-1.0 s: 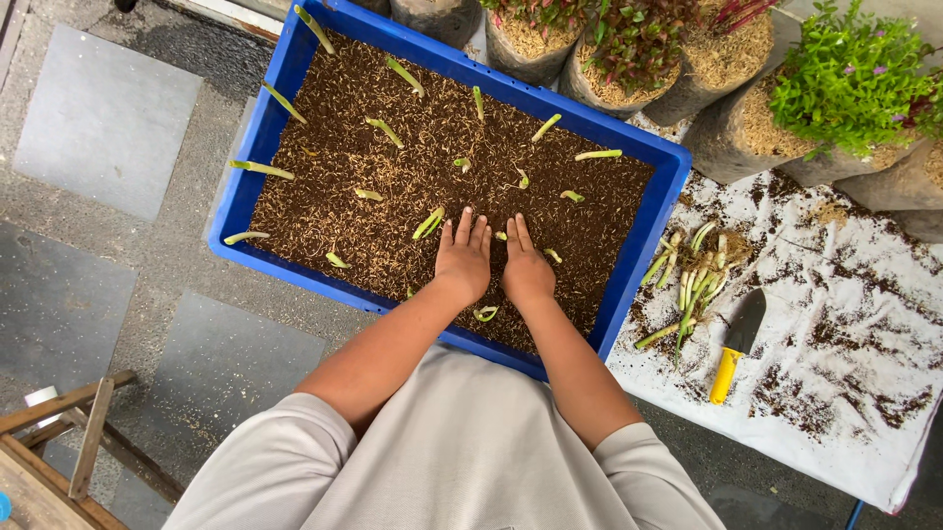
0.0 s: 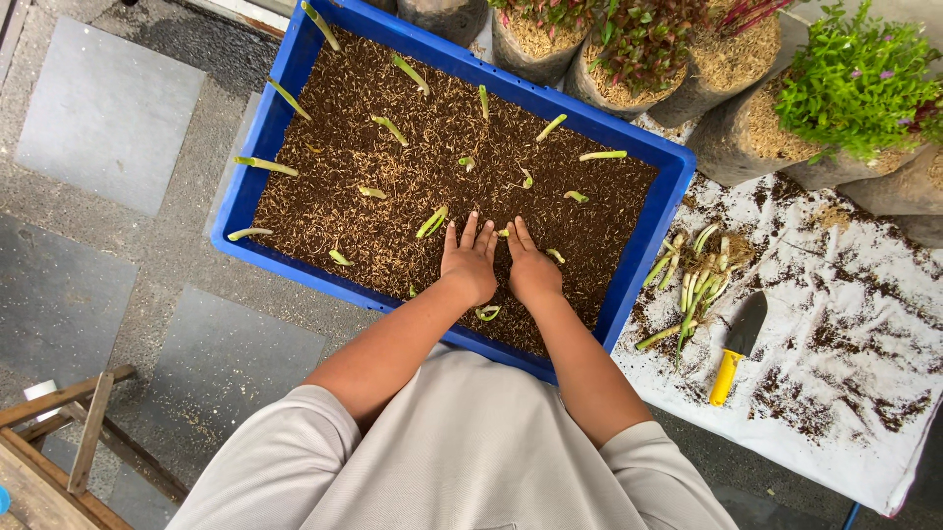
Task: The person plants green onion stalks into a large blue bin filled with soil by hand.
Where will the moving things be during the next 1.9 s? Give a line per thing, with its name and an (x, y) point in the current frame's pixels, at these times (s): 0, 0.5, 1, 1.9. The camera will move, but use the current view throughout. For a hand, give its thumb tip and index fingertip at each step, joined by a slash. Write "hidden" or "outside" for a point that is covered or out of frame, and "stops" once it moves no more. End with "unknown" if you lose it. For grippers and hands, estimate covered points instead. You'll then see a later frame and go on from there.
left hand: (481, 270)/(491, 237) (475, 257)/(494, 228) (475, 246)/(497, 219) (476, 264)/(490, 237)
right hand: (528, 272)/(511, 226) (515, 284)/(499, 243) (513, 289)/(498, 243) (518, 293)/(501, 247)

